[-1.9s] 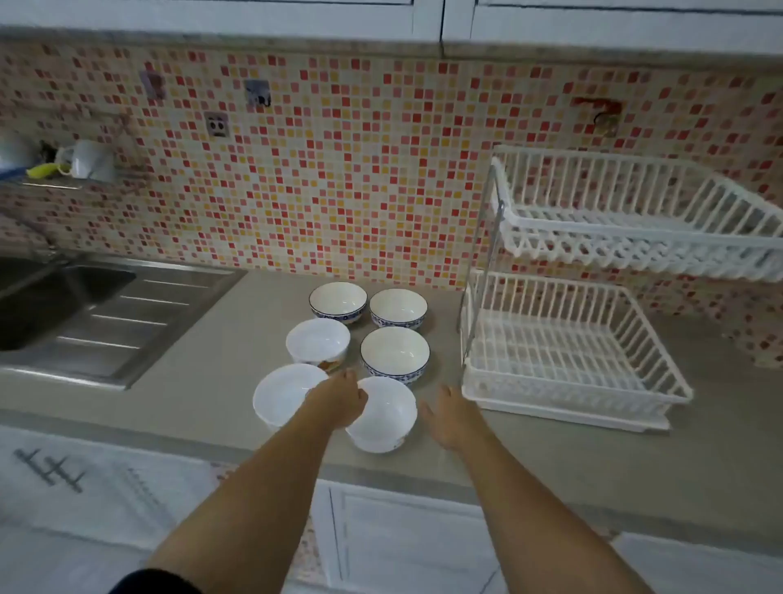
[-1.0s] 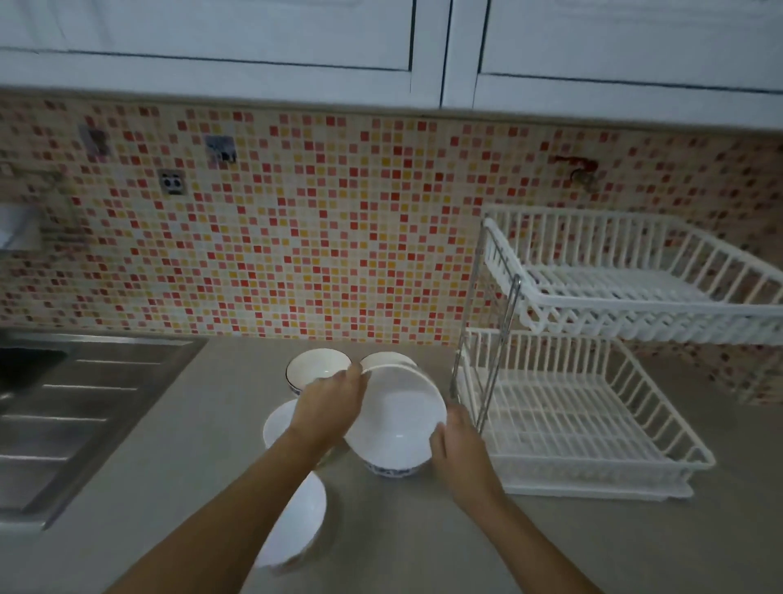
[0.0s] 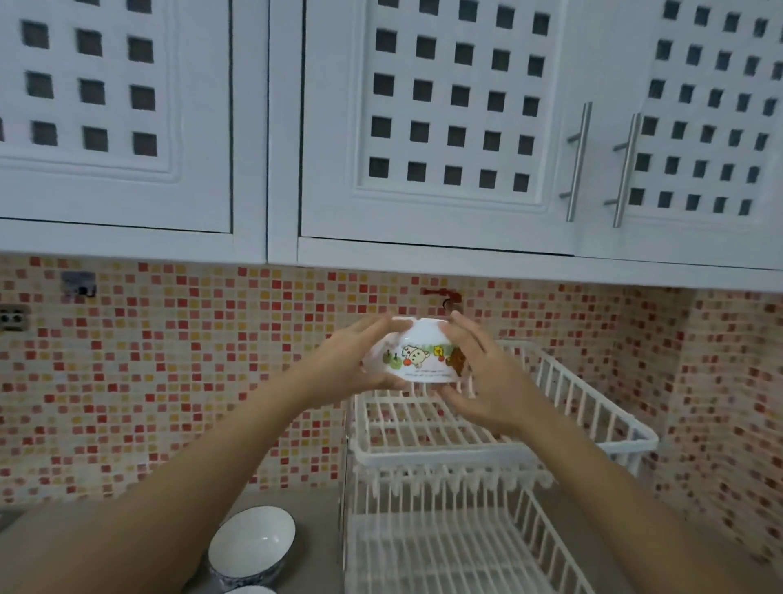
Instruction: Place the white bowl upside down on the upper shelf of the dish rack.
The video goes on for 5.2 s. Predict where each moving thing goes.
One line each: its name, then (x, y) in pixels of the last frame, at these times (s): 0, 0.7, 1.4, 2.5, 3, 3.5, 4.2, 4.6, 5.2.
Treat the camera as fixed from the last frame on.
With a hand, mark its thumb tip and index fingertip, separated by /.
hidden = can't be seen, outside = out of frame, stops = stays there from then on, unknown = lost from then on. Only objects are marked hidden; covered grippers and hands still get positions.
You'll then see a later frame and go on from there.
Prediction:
white bowl with cartoon print: (422, 352) (427, 399) (416, 416) stops
white bowl with cartoon print: hidden hidden hidden outside (25, 500) (332, 343) (450, 353) (434, 383) (415, 396)
left hand: (409, 384)/(414, 322) (407, 430)/(416, 374) (371, 378)/(381, 338) outside (46, 528)/(48, 495) (307, 333)/(315, 280) (424, 374)/(413, 319) (422, 404)/(410, 360) (362, 364)/(357, 326)
right hand: (437, 386)/(439, 322) (442, 421)/(431, 375) (416, 388)/(411, 348) outside (92, 478)/(146, 415) (359, 364)/(355, 290) (457, 391)/(448, 333) (445, 421)/(434, 368) (424, 377)/(407, 326)

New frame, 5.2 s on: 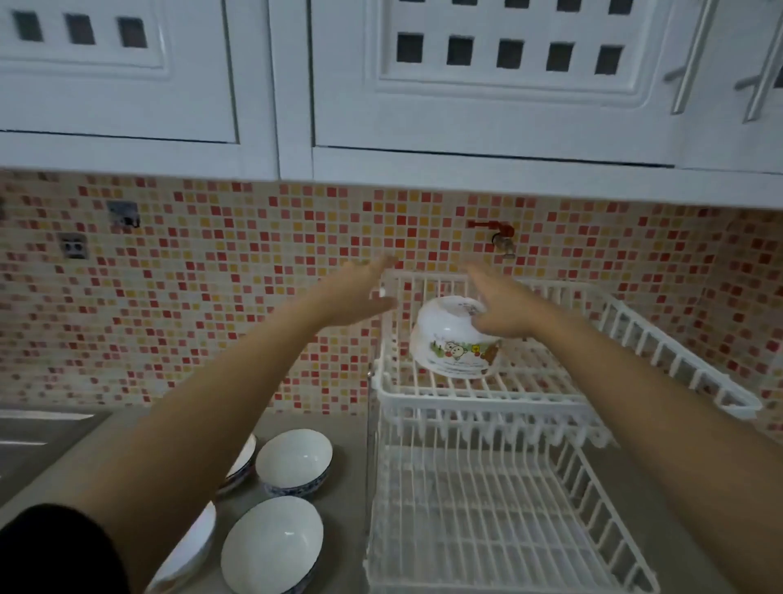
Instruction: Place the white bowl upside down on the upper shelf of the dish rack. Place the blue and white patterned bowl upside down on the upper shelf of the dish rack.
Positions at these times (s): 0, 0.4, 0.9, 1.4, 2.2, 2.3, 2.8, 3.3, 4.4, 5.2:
white bowl with cartoon print: (187, 545) (187, 545) (177, 543) (152, 507) (321, 269) (378, 254) (478, 276) (475, 326) (466, 343) (466, 343)
left hand: (390, 297)/(387, 255) (168, 402)/(166, 374) (118, 542)/(100, 559) (70, 536)/(82, 519) (280, 239)/(256, 156) (344, 230)/(334, 142) (443, 268)/(432, 213) (480, 366)/(471, 312) (297, 304)/(299, 275) (225, 580)/(221, 568)
right hand: (461, 316)/(445, 257) (219, 390)/(231, 356) (186, 529)/(214, 503) (165, 498)/(194, 463) (376, 290)/(360, 202) (419, 283)/(402, 188) (525, 329)/(526, 238) (500, 390)/(487, 309) (362, 346)/(378, 300) (296, 584)/(305, 573)

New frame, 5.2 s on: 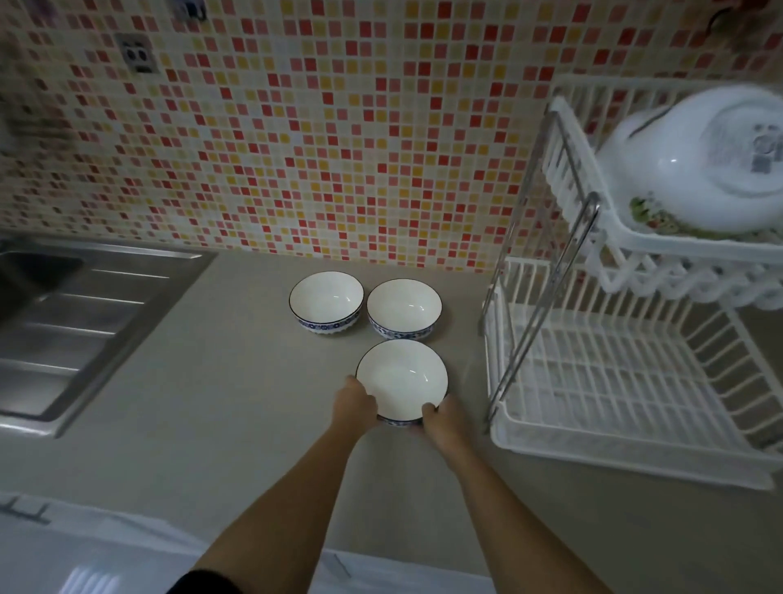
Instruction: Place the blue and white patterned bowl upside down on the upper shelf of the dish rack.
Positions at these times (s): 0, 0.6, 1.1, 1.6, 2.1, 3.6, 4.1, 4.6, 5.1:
blue and white floral bowl: (401, 381) (371, 297) outside outside outside outside outside stops
left hand: (364, 401)/(356, 391) (311, 259)/(325, 272) outside outside outside outside outside/(743, 8) (270, 224)/(272, 257) (289, 298)/(281, 318)
right hand: (427, 410)/(431, 402) (438, 302)/(451, 266) outside outside outside outside outside (327, 246)/(341, 203) (336, 296)/(353, 275)

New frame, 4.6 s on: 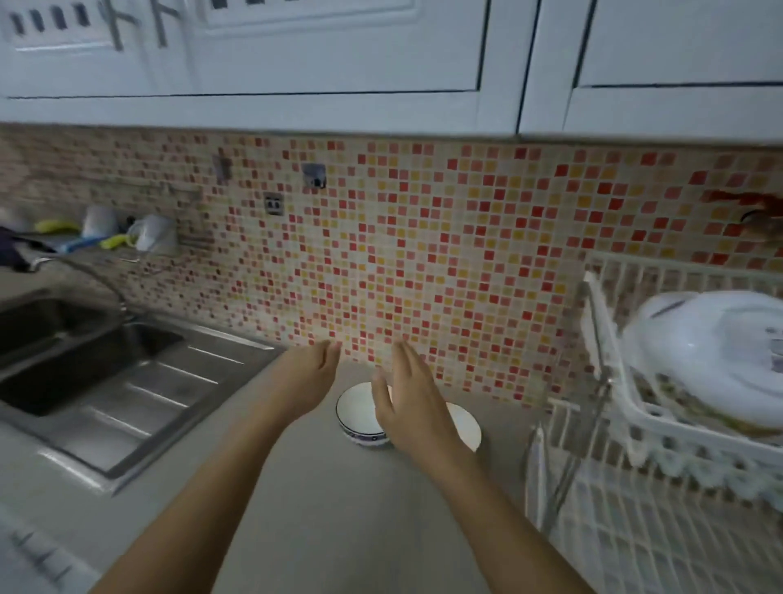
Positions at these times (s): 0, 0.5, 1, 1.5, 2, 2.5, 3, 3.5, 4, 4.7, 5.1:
blue and white banded bowl: (361, 414) (364, 408) (362, 406) (362, 359) (430, 300) (713, 246) outside outside outside outside outside
left hand: (334, 344)/(329, 370) (336, 403)/(325, 421) (334, 418)/(336, 410) (322, 355)/(330, 330) (387, 268)/(396, 230) (642, 277)/(639, 168) outside outside outside outside (598, 219)/(572, 221)
right hand: (374, 370)/(392, 335) (378, 409)/(397, 390) (383, 412)/(397, 383) (396, 333)/(405, 335) (485, 275)/(493, 243) outside outside outside outside outside (649, 264)/(661, 223)

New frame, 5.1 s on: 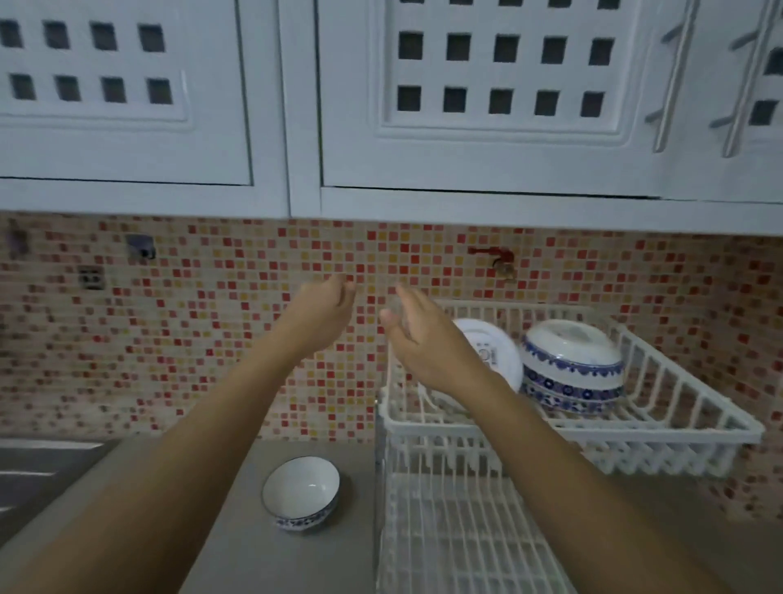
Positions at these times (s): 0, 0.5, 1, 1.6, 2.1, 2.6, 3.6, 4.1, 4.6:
blue and white floral bowl: (301, 492) (301, 492) (305, 495) (252, 454) (241, 343) (459, 266) (605, 365) (599, 369) (594, 366)
left hand: (356, 278)/(349, 280) (243, 393)/(236, 411) (270, 502)/(262, 513) (240, 416)/(249, 383) (165, 340)/(175, 307) (404, 259)/(408, 192) (648, 391)/(611, 326) (638, 415)/(598, 316) (635, 410)/(587, 313)
right hand: (381, 309)/(397, 278) (281, 408)/(314, 391) (308, 515)/(319, 516) (274, 447)/(276, 407) (267, 355)/(279, 289) (503, 290)/(516, 213) (654, 416)/(636, 309) (643, 426)/(623, 316) (634, 423)/(622, 312)

